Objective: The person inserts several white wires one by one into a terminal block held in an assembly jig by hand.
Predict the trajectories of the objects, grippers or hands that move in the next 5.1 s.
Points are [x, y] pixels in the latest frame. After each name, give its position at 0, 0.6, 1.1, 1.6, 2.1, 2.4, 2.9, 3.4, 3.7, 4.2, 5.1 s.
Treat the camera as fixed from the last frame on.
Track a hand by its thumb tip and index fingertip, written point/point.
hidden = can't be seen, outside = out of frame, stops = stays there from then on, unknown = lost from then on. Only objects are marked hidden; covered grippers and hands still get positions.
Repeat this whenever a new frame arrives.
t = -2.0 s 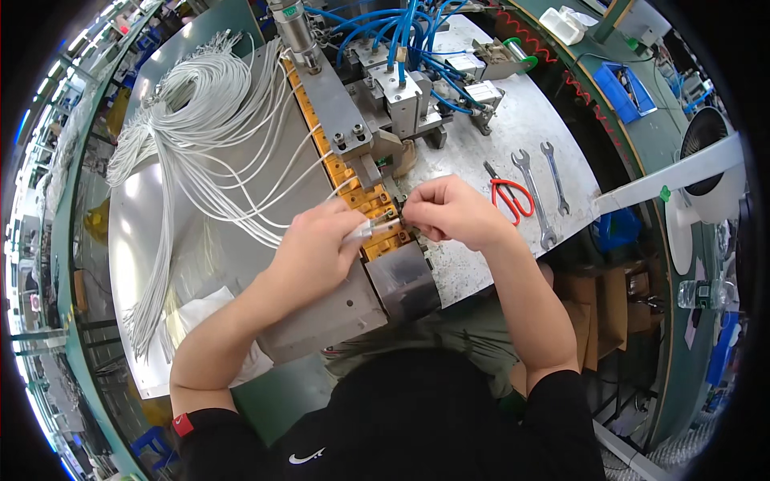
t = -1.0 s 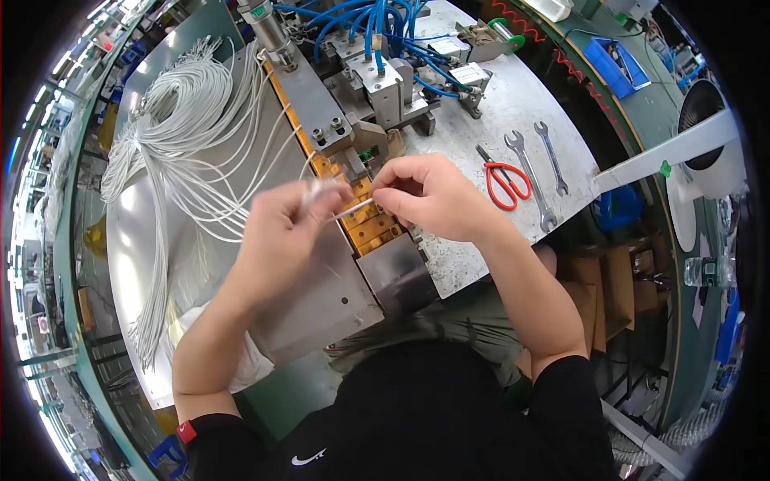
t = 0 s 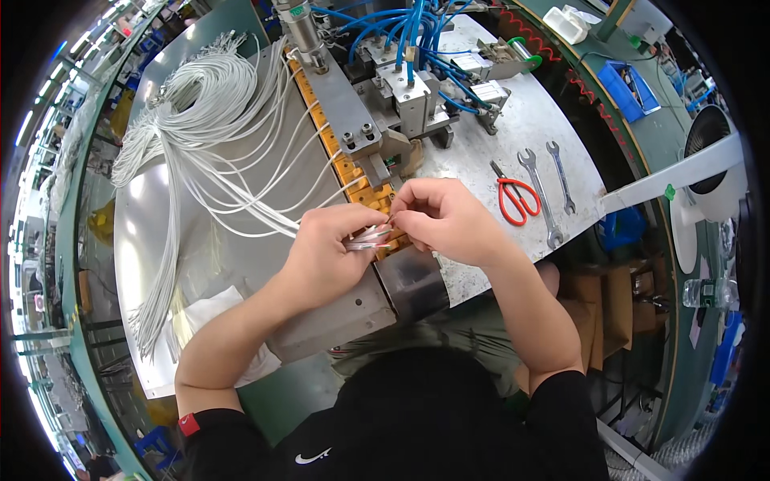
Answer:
left hand: [383, 232]/[382, 227] [370, 229]/[367, 224] [353, 219]/[351, 215] [361, 223]/[371, 211] [376, 213]/[376, 211] [381, 230]/[377, 241] [387, 231]/[382, 239] [383, 229]/[384, 238] [383, 235]/[386, 238] [374, 236]/[380, 228] [354, 223]/[356, 215]
right hand: [396, 218]/[396, 221] [411, 208]/[416, 220] [403, 191]/[411, 201] [418, 188]/[418, 196] [398, 215]/[396, 215] [397, 228]/[395, 227] [397, 220]/[397, 222] [396, 223]/[392, 225] [396, 225]/[394, 222] [397, 221]/[395, 226] [403, 194]/[408, 203]

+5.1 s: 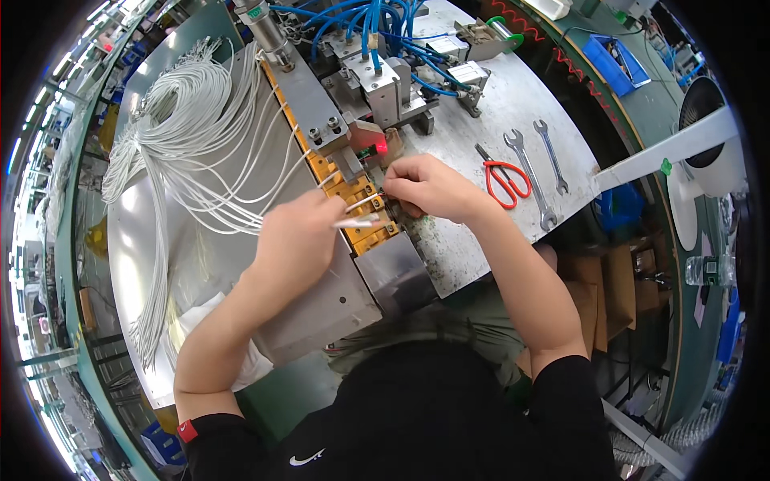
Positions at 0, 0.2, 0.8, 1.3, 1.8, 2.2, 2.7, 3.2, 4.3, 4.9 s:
small bunch of white wires: [233, 216] [237, 217] [238, 215] [241, 220] [243, 218] [247, 222] [234, 230] [235, 228] [240, 230] [242, 230]
left hand: [334, 221]/[336, 212] [343, 220]/[350, 209] [351, 204]/[353, 201] [366, 229]/[363, 240] [364, 233]/[366, 227] [371, 245]/[371, 238] [342, 217]/[339, 210] [351, 216]/[353, 207] [364, 230]/[368, 229] [366, 241]/[366, 235]
right hand: [384, 186]/[390, 195] [389, 185]/[393, 195] [379, 211]/[377, 209] [382, 223]/[384, 224] [377, 222]/[378, 223] [380, 232]/[385, 235] [386, 191]/[392, 199] [394, 188]/[396, 196] [379, 223]/[380, 222] [381, 221]/[380, 227]

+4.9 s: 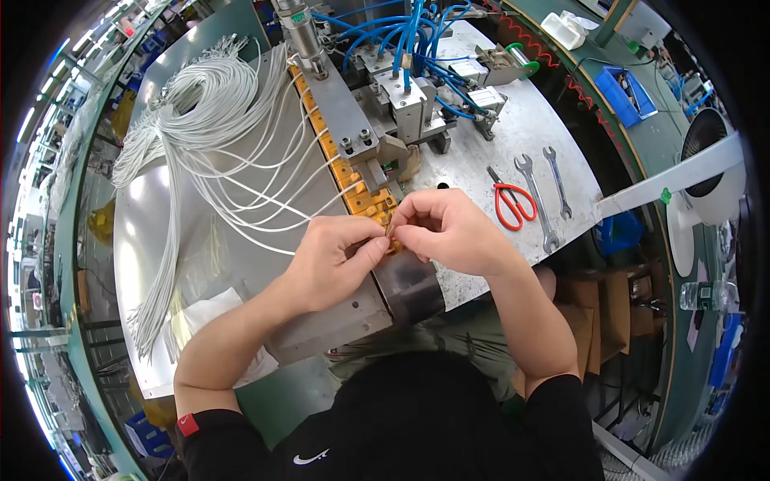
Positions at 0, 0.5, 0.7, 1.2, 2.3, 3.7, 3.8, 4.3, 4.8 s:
small bunch of white wires: [262, 226] [253, 236] [245, 235] [249, 239] [237, 259] [236, 251] [240, 251] [235, 252] [267, 242]
left hand: [382, 248]/[383, 243] [367, 233]/[367, 226] [359, 224]/[357, 219] [356, 229]/[357, 225] [341, 224]/[347, 216] [357, 231]/[349, 234] [359, 231]/[351, 234] [358, 234]/[353, 236] [371, 251]/[393, 194]
right hand: [399, 230]/[397, 236] [411, 213]/[416, 225] [403, 201]/[409, 212] [401, 202]/[406, 212] [510, 208]/[519, 249] [646, 413]/[634, 416] [648, 416]/[636, 419] [660, 404]/[644, 413] [440, 242]/[440, 237]

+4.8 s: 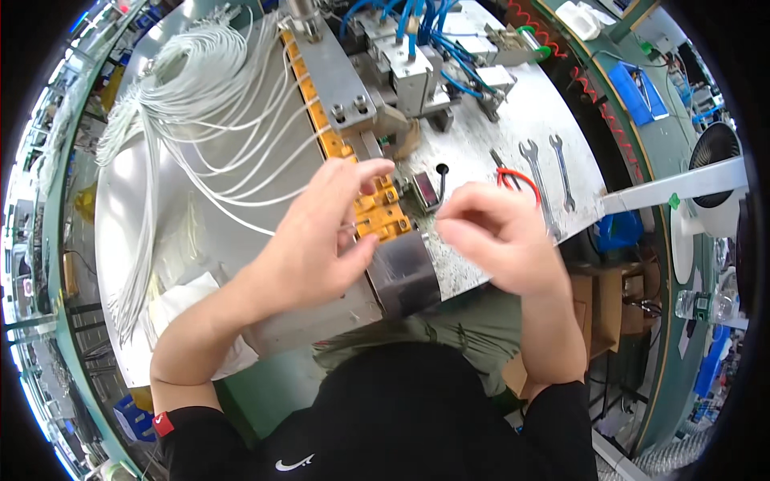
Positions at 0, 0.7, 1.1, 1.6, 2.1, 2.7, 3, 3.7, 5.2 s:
small bunch of white wires: [247, 224] [234, 194] [240, 193] [247, 181] [247, 181] [241, 189] [231, 191] [275, 196] [275, 196]
thick bunch of white wires: [148, 228] [148, 228] [148, 228] [148, 228] [148, 228] [148, 228] [148, 228] [148, 228] [226, 226]
left hand: [363, 237]/[391, 173] [363, 218]/[366, 197] [373, 224]/[372, 223] [375, 221]/[376, 214] [373, 230]/[376, 226] [355, 211]/[355, 205] [346, 204]/[350, 196] [257, 175]/[265, 130] [280, 350]/[319, 348]
right hand: [443, 232]/[443, 225] [383, 211]/[385, 210] [398, 208]/[398, 210] [396, 211]/[391, 213] [395, 224]/[395, 227] [410, 192]/[413, 203] [402, 178]/[407, 192] [430, 196]/[438, 215] [258, 246]/[241, 268]

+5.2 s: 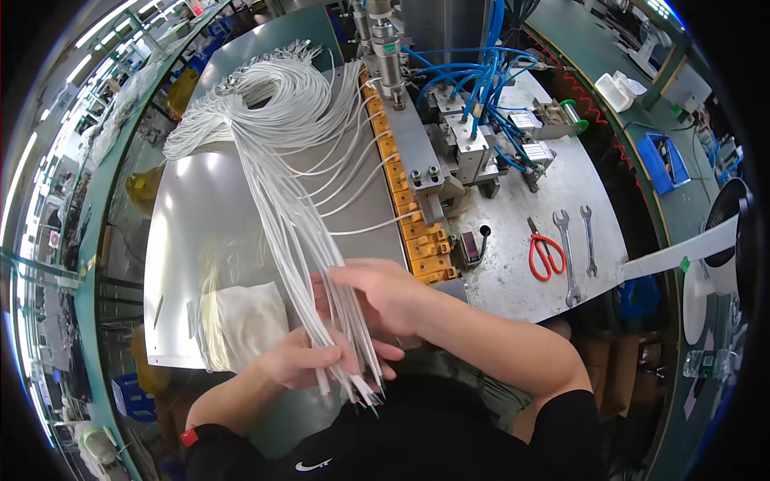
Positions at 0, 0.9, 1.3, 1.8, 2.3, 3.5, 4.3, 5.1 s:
thick bunch of white wires: [301, 247] [296, 233] [299, 231] [294, 214] [293, 218] [304, 229] [281, 234] [285, 218]
left hand: [336, 351]/[370, 355] [384, 299]/[396, 289] [417, 272]/[424, 265] [414, 225]/[416, 232] [410, 242]/[407, 240] [427, 264]/[424, 269] [400, 247]/[403, 238] [410, 221]/[409, 221]
right hand: [329, 268]/[309, 283] [413, 305]/[412, 269] [389, 262]/[389, 221] [442, 241]/[444, 240] [451, 233]/[451, 233] [442, 260]/[442, 262] [452, 235]/[453, 246] [440, 246]/[441, 247]

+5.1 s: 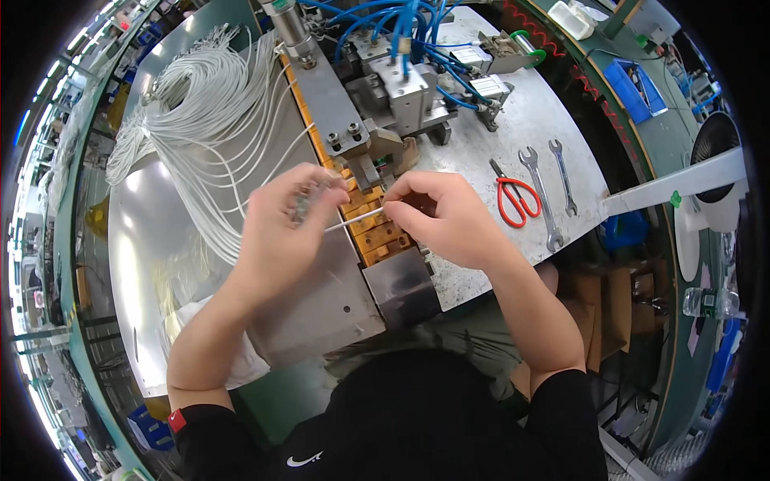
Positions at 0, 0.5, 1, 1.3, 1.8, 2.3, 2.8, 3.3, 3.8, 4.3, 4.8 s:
thick bunch of white wires: [207, 222] [212, 239] [218, 231] [222, 239] [207, 239] [213, 235] [216, 234] [218, 238] [226, 236] [208, 239] [212, 239]
left hand: [341, 192]/[342, 192] [370, 238]/[359, 250] [379, 239]/[373, 242] [383, 252]/[379, 250] [351, 224]/[348, 213] [353, 222]/[356, 211] [368, 224]/[362, 223] [375, 236]/[370, 238] [376, 250]/[370, 253] [353, 226]/[351, 218] [353, 218]/[358, 209]
right hand: [384, 213]/[387, 214] [383, 231]/[384, 232] [393, 227]/[391, 232] [399, 234]/[406, 241] [399, 193]/[408, 203] [405, 189]/[407, 194] [386, 213]/[387, 215] [391, 229]/[392, 231] [388, 236]/[388, 242] [400, 199]/[405, 209] [409, 191]/[410, 200]

